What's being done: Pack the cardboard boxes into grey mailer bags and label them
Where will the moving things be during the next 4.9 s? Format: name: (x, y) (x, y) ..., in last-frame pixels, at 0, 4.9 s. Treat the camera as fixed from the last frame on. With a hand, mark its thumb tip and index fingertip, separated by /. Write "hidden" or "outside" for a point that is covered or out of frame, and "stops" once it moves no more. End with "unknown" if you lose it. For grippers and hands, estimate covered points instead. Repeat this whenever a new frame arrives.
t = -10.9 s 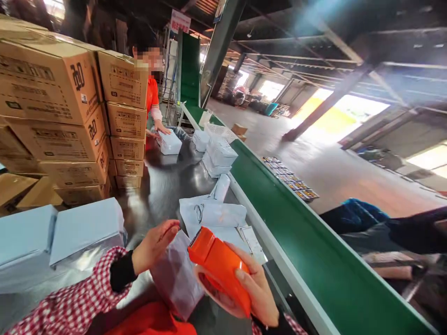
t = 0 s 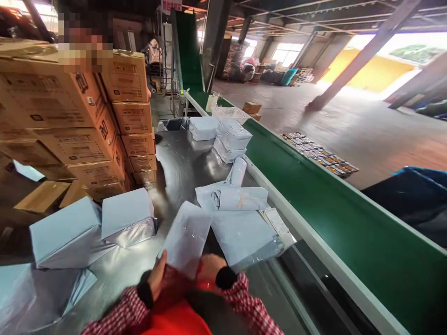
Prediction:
box in grey mailer bag: (185, 240) (186, 206)
box in grey mailer bag: (129, 217) (153, 277)
left hand: (171, 247)/(174, 259) (167, 326)/(175, 292)
right hand: (199, 274)/(200, 263) outside/(189, 328)

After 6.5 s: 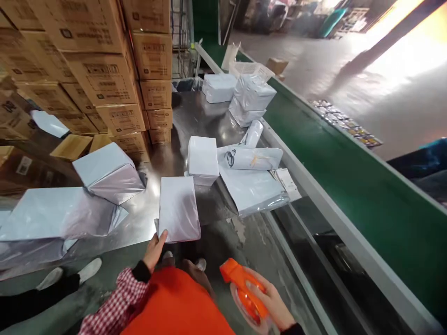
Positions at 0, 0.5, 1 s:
orange tape dispenser: (246, 293) (242, 246) (225, 231)
box in grey mailer bag: (179, 208) (193, 210) (187, 201)
left hand: (160, 235)/(161, 233) (179, 215)/(179, 209) (208, 211)/(206, 221)
right hand: (247, 281)/(240, 271) (252, 250)/(237, 231) (233, 240)/(220, 220)

